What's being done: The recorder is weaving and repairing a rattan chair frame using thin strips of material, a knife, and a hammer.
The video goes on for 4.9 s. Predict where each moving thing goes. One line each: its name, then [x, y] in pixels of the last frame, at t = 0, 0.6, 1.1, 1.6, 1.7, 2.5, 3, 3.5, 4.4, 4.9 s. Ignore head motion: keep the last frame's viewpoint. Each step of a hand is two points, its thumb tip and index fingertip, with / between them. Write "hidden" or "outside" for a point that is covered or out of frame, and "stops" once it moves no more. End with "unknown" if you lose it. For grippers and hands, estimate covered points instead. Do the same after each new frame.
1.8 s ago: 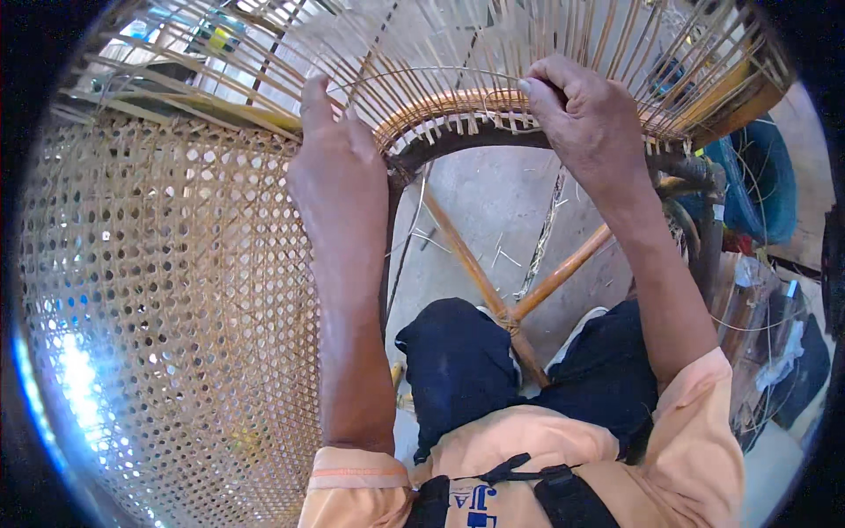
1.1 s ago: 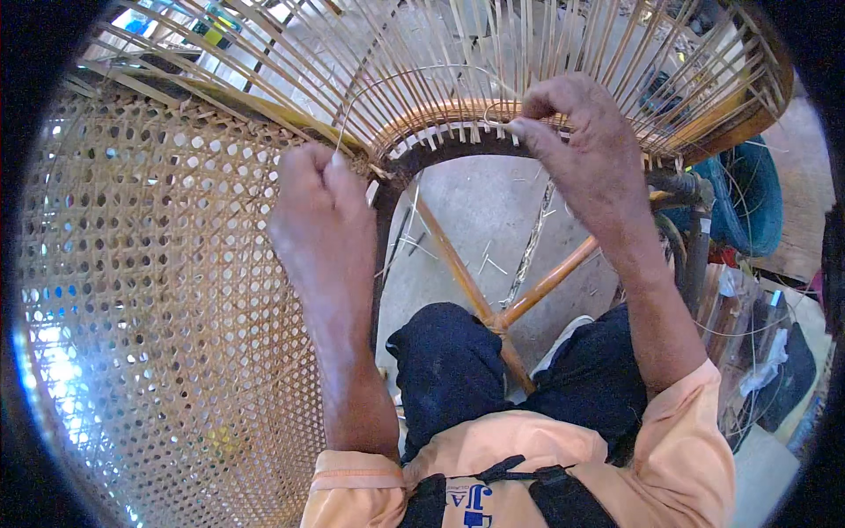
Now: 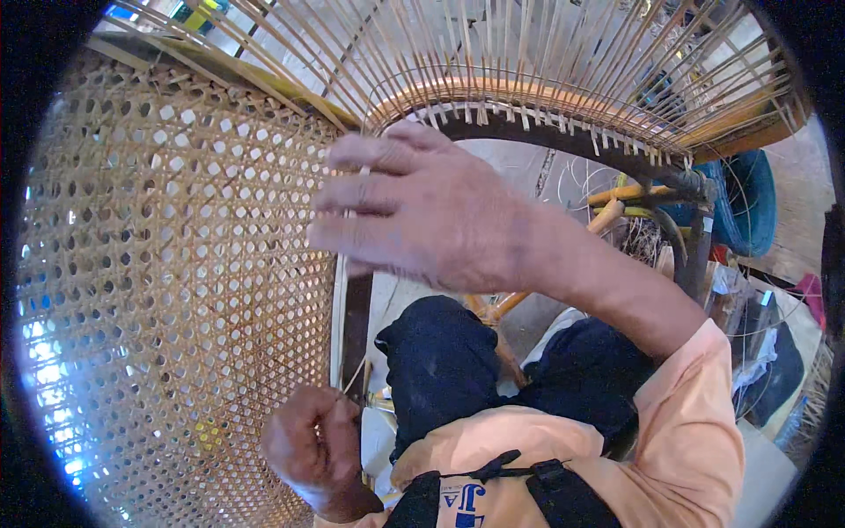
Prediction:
thin rattan weaving strip: [363, 112] [398, 76] [406, 79] [399, 93] [403, 93] [370, 77] [374, 78] [371, 85] [390, 72] [370, 82]
left hand: [325, 394]/[324, 395] [428, 151]/[367, 105] [436, 154]/[363, 111] [438, 160]/[370, 113] [436, 160]/[370, 113] [387, 129]/[334, 89] [356, 127]/[326, 108] [408, 155]/[337, 109] [372, 119]/[364, 78] [301, 103]/[334, 72]
right hand: [379, 234]/[347, 218] [441, 101]/[446, 92] [438, 101]/[450, 101] [433, 103]/[454, 106] [435, 105]/[456, 108] [422, 91]/[432, 82] [425, 88]/[426, 84] [424, 95]/[430, 86] [420, 88]/[421, 84] [410, 77]/[399, 69]

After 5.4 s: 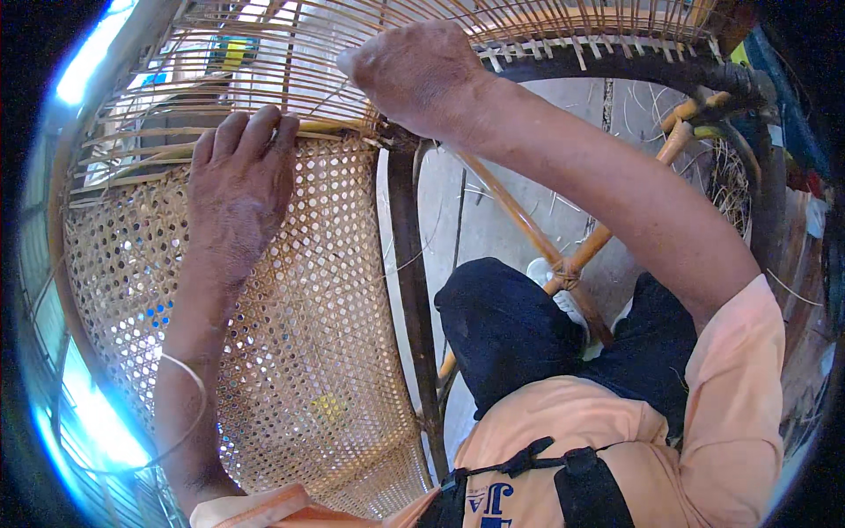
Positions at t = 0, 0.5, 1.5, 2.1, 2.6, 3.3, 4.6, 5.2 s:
thin rattan weaving strip: [326, 96] [323, 99] [322, 100] [305, 141] [357, 206] [332, 156] [367, 78] [362, 82]
left hand: [279, 159]/[288, 113] [297, 148]/[286, 108] [311, 113]/[303, 114] [295, 214]/[292, 215] [380, 323]/[374, 321] [332, 282]/[305, 285] [288, 133]/[283, 127] [303, 146]/[298, 133]
right hand: [378, 71]/[370, 66] [373, 81]/[366, 78] [356, 98]/[357, 90] [362, 98]/[359, 90] [366, 104]/[369, 97] unknown

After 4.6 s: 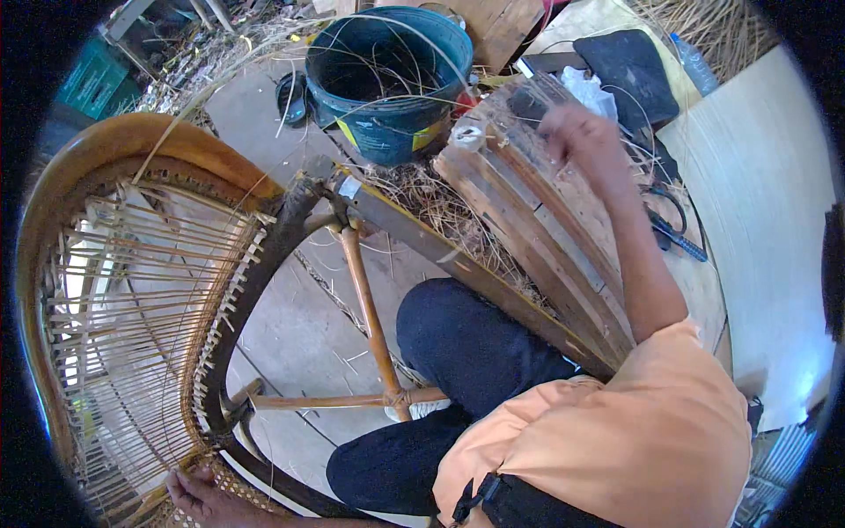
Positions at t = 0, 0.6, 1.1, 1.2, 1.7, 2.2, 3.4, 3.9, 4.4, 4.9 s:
thin rattan weaving strip: [181, 409] [180, 416] [179, 412] [177, 415] [168, 426] [178, 435] [186, 441] [181, 439] [178, 443] [177, 424]
small glue applicator stick: hidden [484, 128] [484, 127] [483, 129] [365, 221] [210, 384] [201, 416] [201, 418] [472, 153] hidden
left hand: [176, 474]/[171, 471] [189, 477]/[181, 470] [191, 472]/[186, 466] [192, 473]/[187, 467] [200, 465]/[195, 458] [205, 452]/[203, 443] [205, 451]/[202, 445] [200, 457]/[194, 445] [185, 501]/[179, 496] [209, 471]/[207, 463]
right hand: [547, 119]/[543, 129] [488, 130]/[490, 128] [492, 124]/[496, 129] [495, 124]/[504, 130] [642, 120]/[627, 119] [224, 375]/[220, 376] [209, 406]/[202, 402] [216, 405]/[207, 402] [500, 155]/[493, 145] [498, 142]/[502, 130]

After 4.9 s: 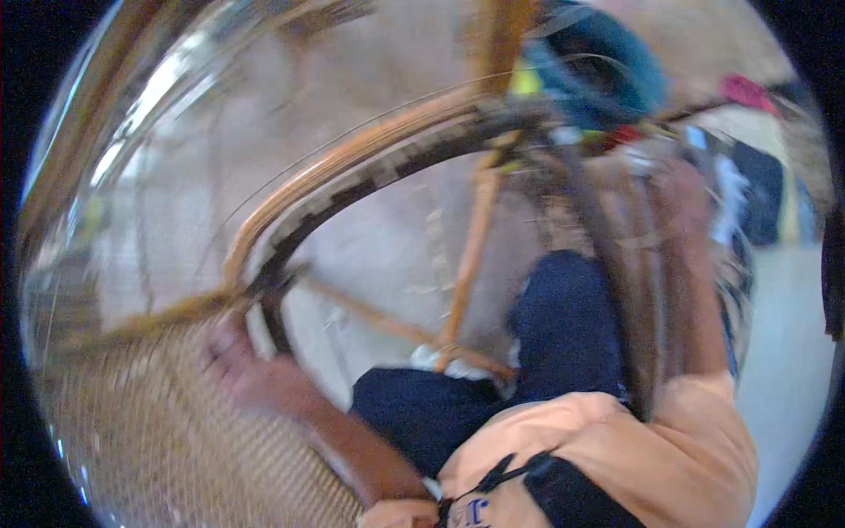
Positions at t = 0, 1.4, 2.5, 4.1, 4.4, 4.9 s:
thin rattan weaving strip: [222, 251] [246, 315] [248, 297] [256, 294] [246, 293] [241, 290]
left hand: [229, 322]/[229, 312] [254, 322]/[264, 308] [252, 304]/[261, 298] [277, 323]/[275, 303] stops
right hand: [661, 186]/[665, 179] [296, 306]/[280, 305] [282, 295]/[272, 288] [260, 281]/[252, 281] [249, 293]/[253, 287] [251, 293]/[231, 286]

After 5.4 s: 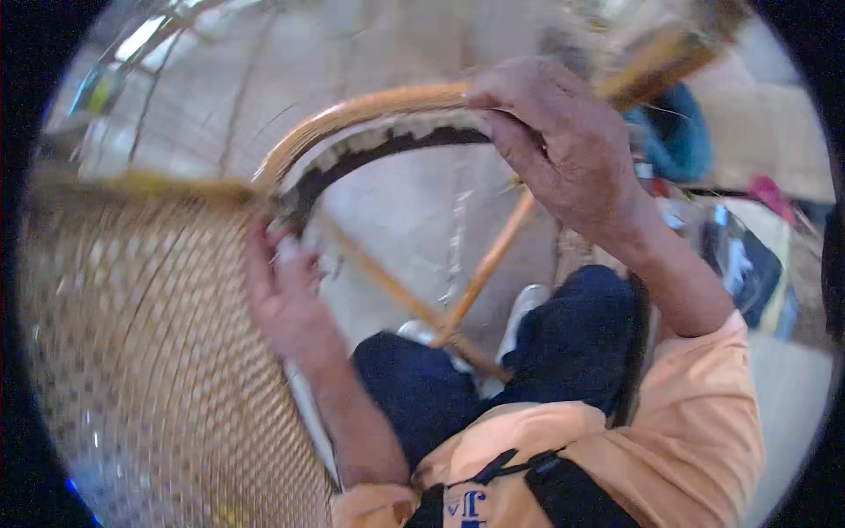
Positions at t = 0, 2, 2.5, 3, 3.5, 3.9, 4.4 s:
blue-handled cutters: hidden hidden hidden hidden [267, 177] [240, 182] [246, 196]
left hand: [285, 241]/[265, 218] [314, 232]/[252, 187] [299, 230]/[261, 189] [299, 226]/[262, 182] [297, 105]/[273, 96] [228, 180]/[244, 155] [244, 167]/[232, 160]

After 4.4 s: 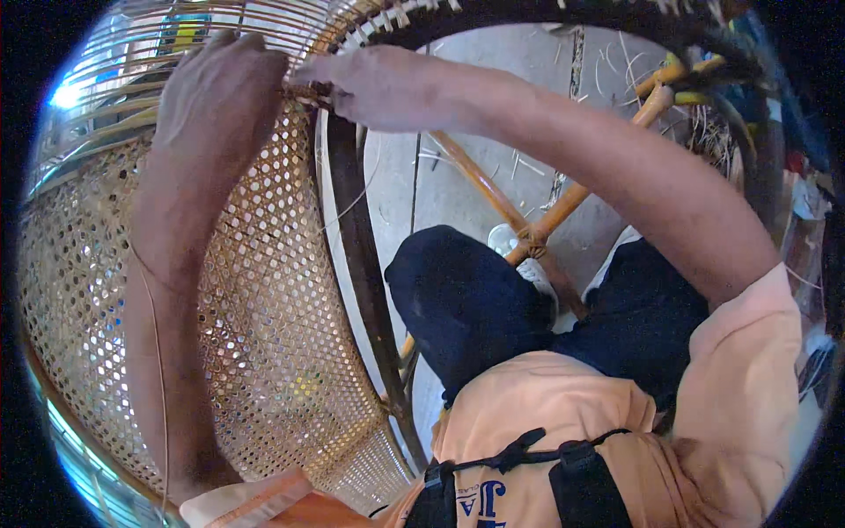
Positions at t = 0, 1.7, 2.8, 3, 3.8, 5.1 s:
blue-handled cutters: [319, 92] [757, 430] [750, 444] [750, 444] hidden hidden
right hand: [338, 93]/[306, 88] [733, 424]/[752, 418] unknown

